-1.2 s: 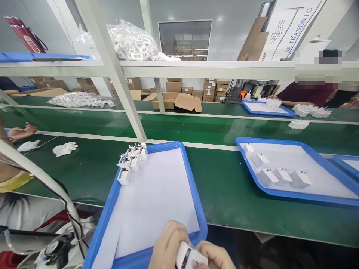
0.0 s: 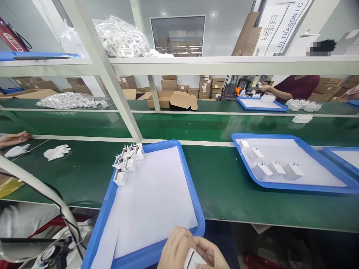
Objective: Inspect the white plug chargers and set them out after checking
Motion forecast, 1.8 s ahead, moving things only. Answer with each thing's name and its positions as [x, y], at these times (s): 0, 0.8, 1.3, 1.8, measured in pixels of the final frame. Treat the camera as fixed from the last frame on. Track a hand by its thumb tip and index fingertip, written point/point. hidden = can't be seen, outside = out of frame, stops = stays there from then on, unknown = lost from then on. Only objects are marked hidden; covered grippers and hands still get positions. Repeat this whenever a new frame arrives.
right hand: outside/[188, 249] [262, 165]/[249, 164] [245, 146]/[237, 151] outside/[193, 255]

